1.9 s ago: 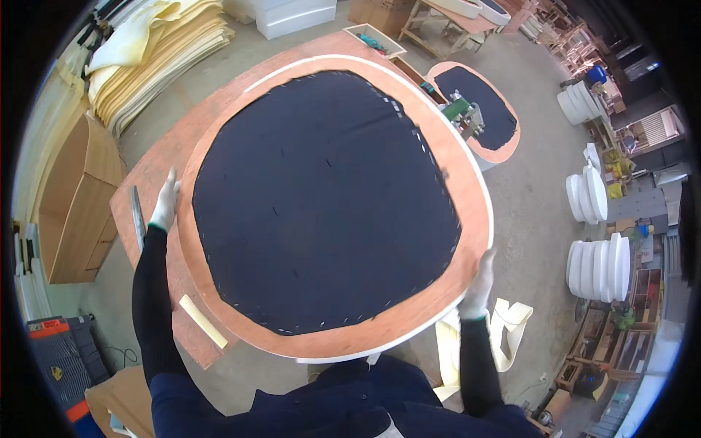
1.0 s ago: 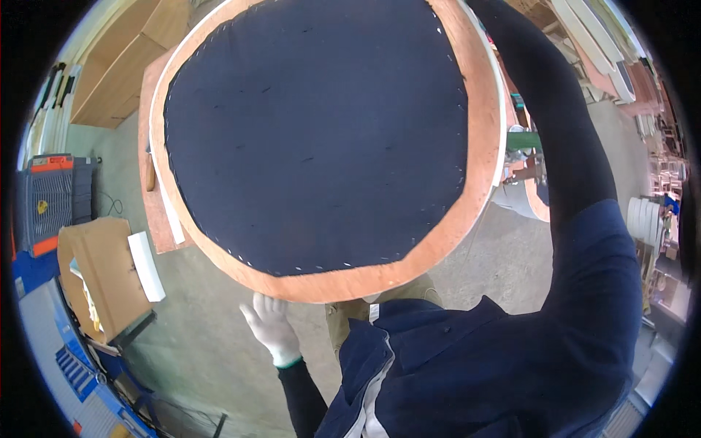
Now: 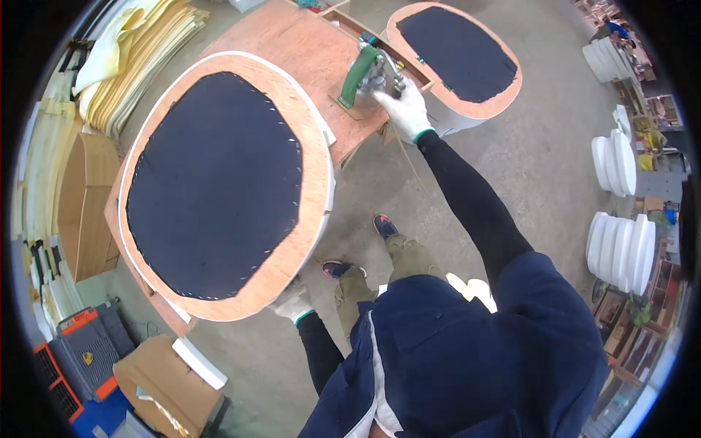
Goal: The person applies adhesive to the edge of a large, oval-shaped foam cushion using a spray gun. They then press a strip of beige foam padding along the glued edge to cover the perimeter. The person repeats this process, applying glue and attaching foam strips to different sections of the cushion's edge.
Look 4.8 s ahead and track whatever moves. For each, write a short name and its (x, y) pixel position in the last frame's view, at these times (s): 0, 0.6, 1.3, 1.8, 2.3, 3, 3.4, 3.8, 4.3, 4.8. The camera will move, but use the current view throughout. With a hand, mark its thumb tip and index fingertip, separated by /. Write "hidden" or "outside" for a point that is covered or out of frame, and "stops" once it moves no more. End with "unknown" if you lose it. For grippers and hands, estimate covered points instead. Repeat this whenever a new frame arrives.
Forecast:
large oval cushion frame with black fabric center: (215, 186) (198, 197) stops
green and silver spray gun: (369, 74) (424, 104) (439, 234) (434, 246) (414, 261) (414, 254) (415, 273) (413, 309) (407, 324) (383, 345)
left hand: (263, 294)/(267, 272) (251, 327)/(260, 292) (239, 316)/(249, 289) (245, 292)/(254, 260) (255, 302)/(269, 273) (408, 385)/(411, 384) (389, 387)/(389, 382) (386, 398)/(391, 391) (356, 422)/(359, 418) (317, 413)/(319, 408)
right hand: (377, 95)/(393, 76) (435, 107)/(433, 101) (451, 242)/(453, 216) (448, 257)/(447, 238) (429, 273)/(423, 255) (430, 269)/(430, 258) (430, 290)/(429, 278) (424, 325)/(424, 315) (409, 339)/(412, 331) (387, 358)/(390, 350)

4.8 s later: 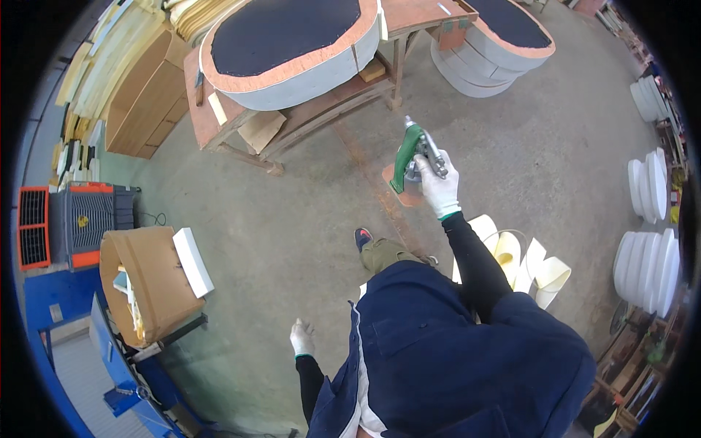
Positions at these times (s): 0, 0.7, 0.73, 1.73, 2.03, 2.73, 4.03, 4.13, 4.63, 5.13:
green and silver spray gun: (415, 157) (357, 177) (354, 179) (326, 217) (307, 238) (258, 247) (223, 253) (222, 252) (237, 253) (247, 251)
left hand: (296, 320)/(300, 319) (263, 295)/(268, 297) (260, 292)/(266, 294) (216, 268)/(223, 270) (221, 289)/(226, 291) (207, 251)/(212, 254) (195, 235)/(200, 236) (196, 235)/(200, 237) (197, 237)/(200, 240) (202, 234)/(204, 238)
right hand: (418, 157)/(423, 151) (356, 183)/(362, 174) (352, 185)/(359, 176) (316, 222)/(327, 221) (298, 243)/(308, 240) (246, 254)/(254, 251) (211, 259)/(218, 257) (211, 258)/(219, 255) (223, 256)/(232, 256) (233, 256)/(242, 255)

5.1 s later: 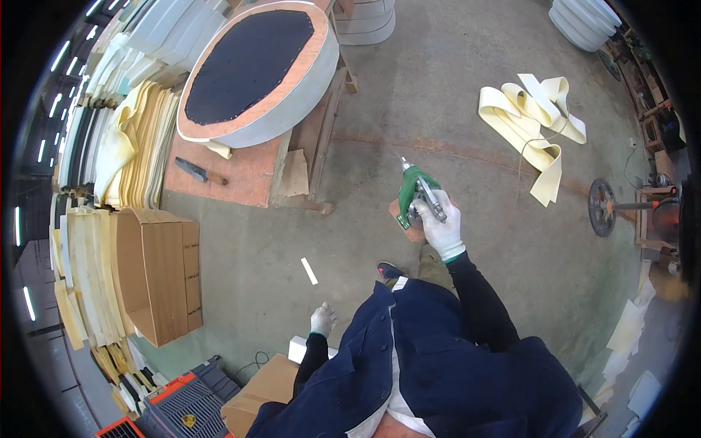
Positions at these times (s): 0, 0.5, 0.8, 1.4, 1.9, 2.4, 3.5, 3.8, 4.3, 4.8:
green and silver spray gun: (417, 196) (429, 146) (384, 169) (376, 171) (415, 104) (399, 26) outside stops
long beige foam strip: (524, 140) (524, 140) (524, 140) (524, 140) (524, 140) (524, 140) (524, 140) (524, 140) (524, 140) (544, 122)
left hand: (325, 303)/(329, 306) (339, 280)/(344, 284) (338, 291)/(344, 293) (310, 295)/(316, 299) (328, 247)/(331, 252) (368, 198)/(372, 203) (358, 121)/(359, 130) (366, 113)/(366, 120) (364, 123)/(356, 131) (444, 82)/(441, 89)
right hand: (415, 205)/(421, 197) (432, 155)/(433, 146) (383, 181)/(388, 172) (376, 179)/(379, 167) (417, 105)/(419, 100) (400, 23)/(402, 21) (437, 47)/(445, 51) (513, 127)/(516, 135) (535, 146)/(534, 158) (578, 154)/(579, 153)

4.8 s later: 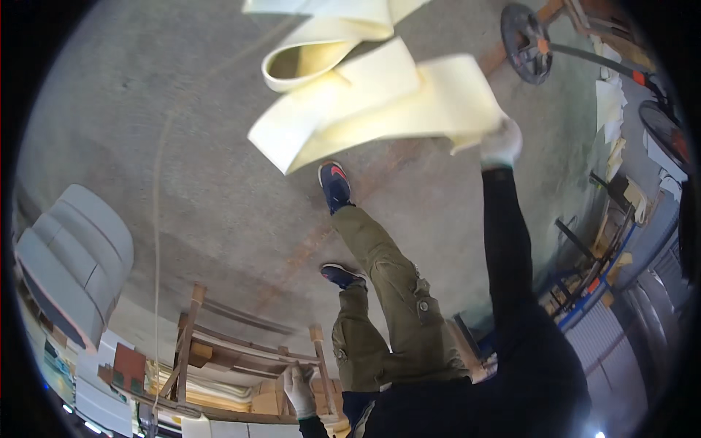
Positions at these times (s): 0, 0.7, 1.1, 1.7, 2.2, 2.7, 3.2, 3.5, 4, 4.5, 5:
long beige foam strip: (394, 104) outside outside outside outside (278, 437) (252, 437) (239, 434) stops
left hand: (295, 370)/(299, 364) outside outside outside outside outside outside outside outside stops
right hand: (502, 121)/(501, 111) outside outside/(305, 424) outside outside (246, 437)/(238, 429) (226, 433)/(227, 423) (218, 420)/(219, 414) (221, 406)/(225, 403) stops

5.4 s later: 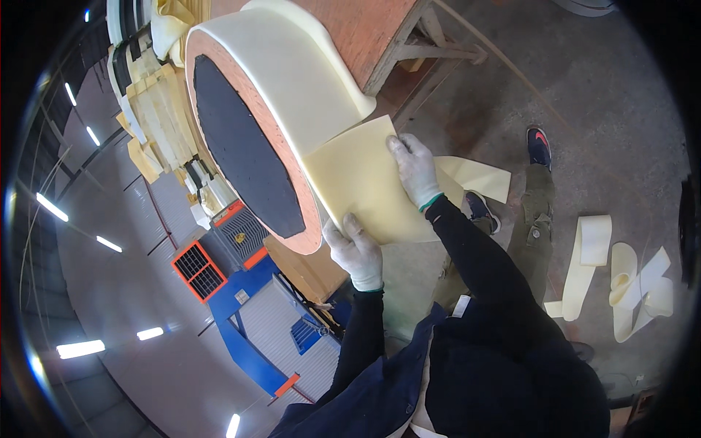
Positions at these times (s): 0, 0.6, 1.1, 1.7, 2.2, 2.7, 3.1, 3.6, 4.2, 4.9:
long beige foam strip: (364, 184) (360, 183) (355, 183) (351, 188) (351, 198) (348, 201) (372, 202) (393, 229) (370, 243) (352, 233)
left hand: (349, 216)/(340, 212) (349, 216)/(340, 212) (355, 213)/(343, 210) (368, 214)/(349, 213) (367, 212)/(342, 207) (374, 215)/(347, 210) (402, 228)/(383, 216) (412, 257)/(392, 240) (369, 250)/(349, 238) (363, 242)/(342, 229)
right hand: (390, 139)/(388, 145) (382, 136)/(379, 144) (372, 141)/(375, 129) (354, 153)/(351, 134) (340, 178)/(332, 150) (336, 170)/(322, 146) (342, 154)/(360, 108) (349, 170)/(351, 122) (340, 184)/(351, 133) (343, 210)/(360, 168)

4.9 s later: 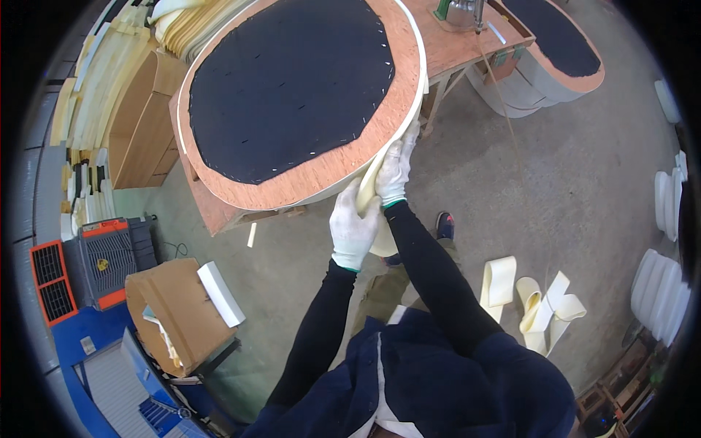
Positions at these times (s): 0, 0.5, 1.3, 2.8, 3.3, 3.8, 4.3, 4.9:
long beige foam strip: (370, 186) (370, 227) (330, 220) (279, 249) (262, 235) (251, 231) (247, 228) (261, 219)
left hand: (376, 201)/(357, 181) (352, 259)/(345, 233) (306, 228)/(297, 212) (257, 260)/(251, 247) (243, 232)/(238, 220) (239, 220)/(235, 209) (239, 210)/(232, 201) (237, 212)/(230, 203)

